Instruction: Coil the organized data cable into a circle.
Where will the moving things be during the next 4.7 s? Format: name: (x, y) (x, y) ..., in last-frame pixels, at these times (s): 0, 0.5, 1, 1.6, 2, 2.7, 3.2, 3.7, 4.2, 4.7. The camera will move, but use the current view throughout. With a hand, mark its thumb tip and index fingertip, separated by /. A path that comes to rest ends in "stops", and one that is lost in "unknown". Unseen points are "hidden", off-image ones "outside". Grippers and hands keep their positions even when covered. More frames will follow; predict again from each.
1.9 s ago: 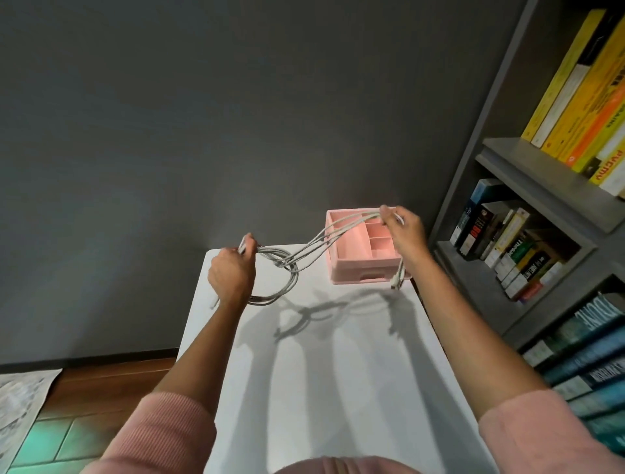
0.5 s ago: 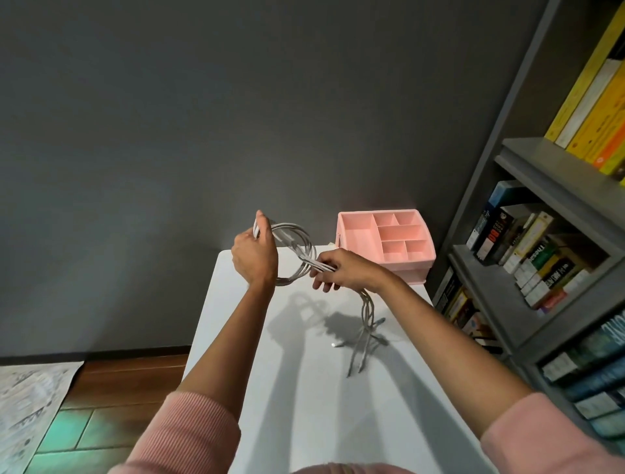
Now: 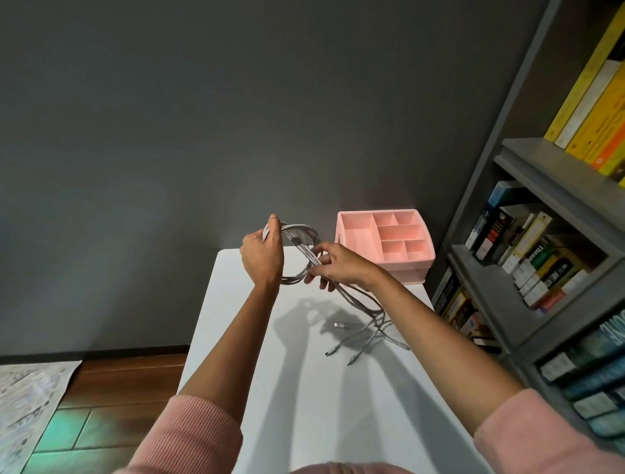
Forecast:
bundle of white data cables: (312, 256) (319, 266) (320, 251) (333, 244) (329, 245) (336, 243) (356, 244) (361, 256) stops
left hand: (272, 218)/(272, 248) (278, 222)/(285, 250) (282, 223)/(279, 250) (298, 231)/(282, 243) (295, 229)/(282, 239) (302, 231)/(286, 243) (313, 223)/(303, 250) (311, 229)/(303, 264) (331, 208)/(335, 262) (352, 240)/(323, 261)
right hand: (306, 268)/(306, 256) (305, 241)/(300, 248) (305, 268)/(321, 265) (333, 225)/(331, 235) (333, 236)/(328, 236) (331, 226)/(331, 237) (340, 212)/(339, 230) (327, 236)/(341, 250) (326, 220)/(331, 236) (339, 204)/(346, 242)

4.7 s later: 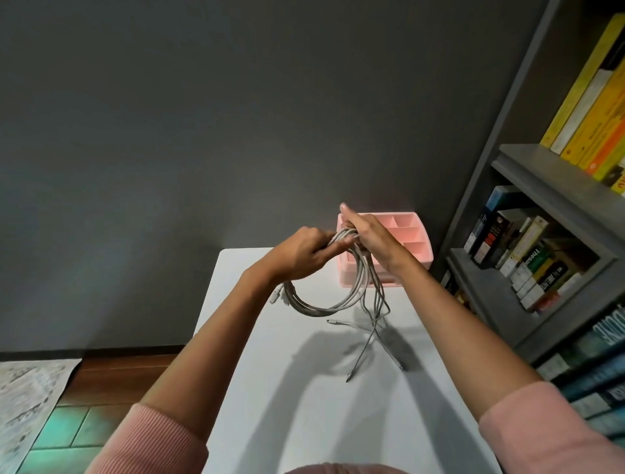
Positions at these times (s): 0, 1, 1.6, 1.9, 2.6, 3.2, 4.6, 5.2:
bundle of white data cables: (358, 256) (346, 240) (345, 245) (356, 248) (334, 251) (299, 272) (336, 292) (329, 273)
left hand: (350, 237)/(323, 257) (324, 216)/(313, 245) (323, 222)/(322, 245) (339, 227)/(332, 247) (320, 226)/(303, 243) (290, 256)/(275, 266) (319, 240)/(309, 262) (315, 229)/(294, 259)
right hand: (339, 203)/(345, 240) (389, 237)/(381, 258) (353, 225)/(367, 241) (333, 217)/(336, 234) (323, 293)/(330, 270) (345, 213)/(346, 217) (322, 254)/(305, 227) (315, 257)/(312, 265)

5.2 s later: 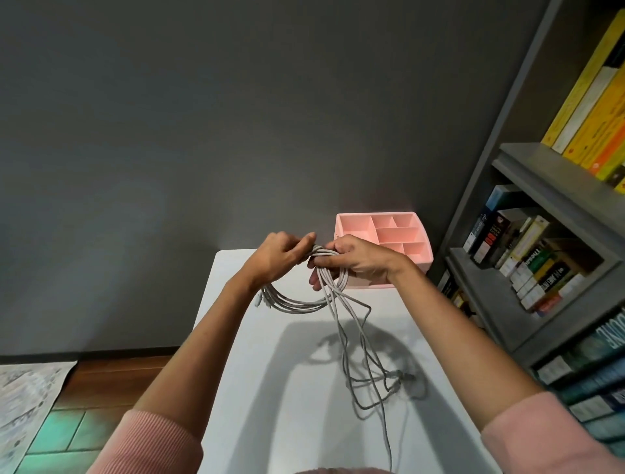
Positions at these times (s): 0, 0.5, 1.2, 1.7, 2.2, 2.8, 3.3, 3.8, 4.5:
bundle of white data cables: (328, 279) (346, 271) (349, 277) (319, 269) (316, 255) (326, 256) (320, 262) (328, 260) (324, 236)
left hand: (314, 233)/(293, 264) (320, 222)/(302, 252) (333, 246)/(325, 258) (298, 233)/(291, 251) (270, 205)/(299, 257) (291, 240)/(302, 263) (293, 241)/(286, 261) (321, 252)/(315, 253) (307, 218)/(294, 226)
right hand: (314, 261)/(311, 270) (334, 254)/(318, 259) (325, 266)/(319, 262) (314, 255)/(323, 244) (322, 241)/(319, 251) (327, 240)/(329, 249) (320, 257)/(322, 265) (321, 240)/(330, 258) (350, 268)/(364, 269)

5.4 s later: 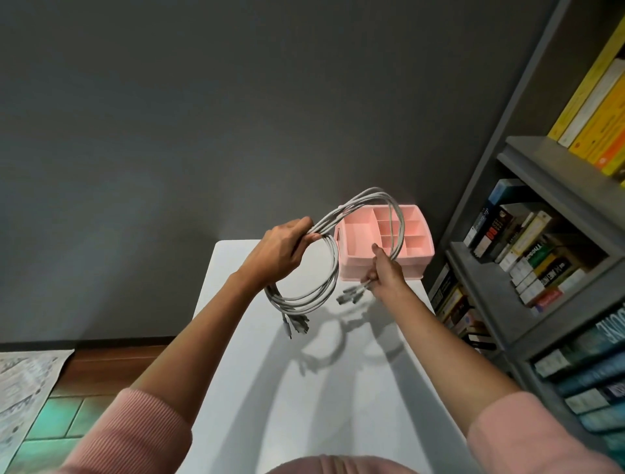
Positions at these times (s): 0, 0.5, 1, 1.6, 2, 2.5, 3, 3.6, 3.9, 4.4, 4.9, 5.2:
bundle of white data cables: (331, 242) (342, 249) (331, 249) (324, 260) (315, 271) (277, 267) (310, 275) (321, 271) (325, 275) (342, 271) (333, 254) (322, 240)
left hand: (319, 232)/(302, 239) (328, 235)/(316, 234) (315, 227)/(301, 227) (317, 243)/(305, 237) (297, 247)/(293, 241) (242, 247)/(242, 248) (287, 243)/(278, 241) (318, 242)/(303, 251) (320, 238)/(302, 239) (324, 233)/(310, 239) (325, 228)/(304, 232) (312, 214)/(290, 220)
right hand: (370, 248)/(371, 261) (318, 240)/(324, 240) (328, 229)/(314, 250) (318, 287)/(321, 284) (332, 267)/(337, 279) (384, 271)/(385, 283) (359, 268)/(352, 254) (324, 252)/(317, 244) (319, 256)/(312, 256) (323, 253)/(322, 254) (326, 270)/(320, 265) (316, 241)/(329, 244)

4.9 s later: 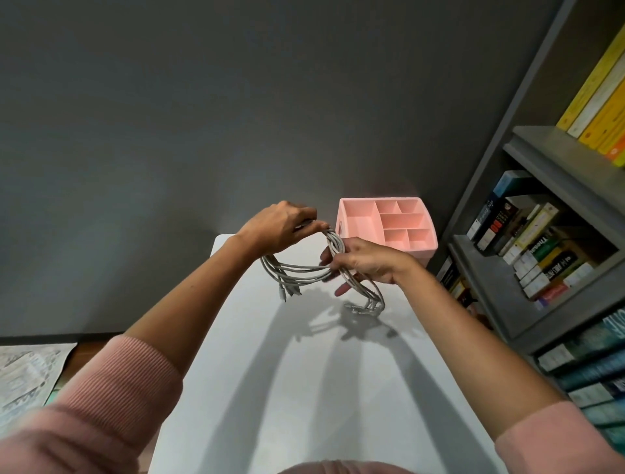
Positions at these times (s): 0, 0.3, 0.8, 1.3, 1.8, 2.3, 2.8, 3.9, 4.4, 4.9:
bundle of white data cables: (336, 249) (324, 234) (332, 223) (321, 232) (322, 237) (323, 248) (329, 243) (342, 259) (352, 262) (340, 260)
left hand: (327, 223)/(306, 227) (314, 209)/(292, 215) (282, 196)/(295, 210) (267, 203)/(275, 234) (285, 220)/(256, 225) (324, 240)/(322, 227) (319, 224)/(303, 220) (330, 247)/(317, 251) (342, 244)/(330, 247) (335, 246)/(327, 242)
right hand: (328, 265)/(322, 261) (319, 236)/(331, 239) (338, 212)/(334, 230) (321, 237)/(310, 248) (327, 234)/(315, 244) (324, 230)/(323, 252) (354, 251)/(355, 260) (350, 238)/(341, 245) (352, 242)/(327, 245) (336, 287)/(333, 266)

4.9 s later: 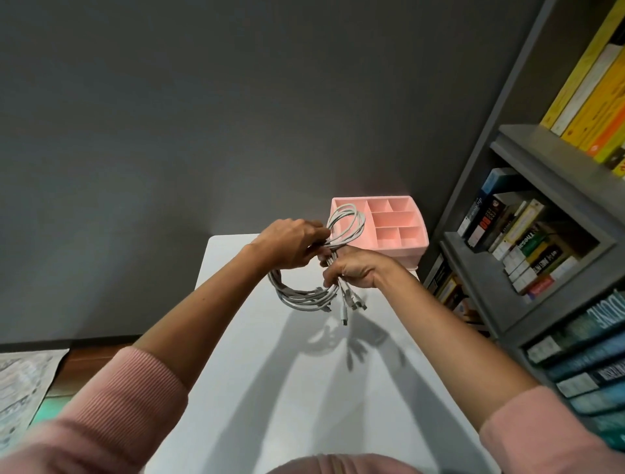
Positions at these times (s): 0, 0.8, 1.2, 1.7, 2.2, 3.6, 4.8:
bundle of white data cables: (332, 258) (275, 266) (285, 267) (308, 273) (309, 273) (337, 238) (317, 216)
left hand: (326, 244)/(319, 241) (257, 251)/(244, 250) (269, 243)/(255, 244) (298, 246)/(289, 243) (315, 239)/(302, 235) (281, 204)/(291, 233) (266, 193)/(275, 228)
right hand: (328, 285)/(325, 265) (345, 269)/(347, 280) (353, 290)/(358, 301) (307, 262)/(305, 228) (310, 248)/(311, 254) (329, 226)/(332, 230) (323, 209)/(310, 218)

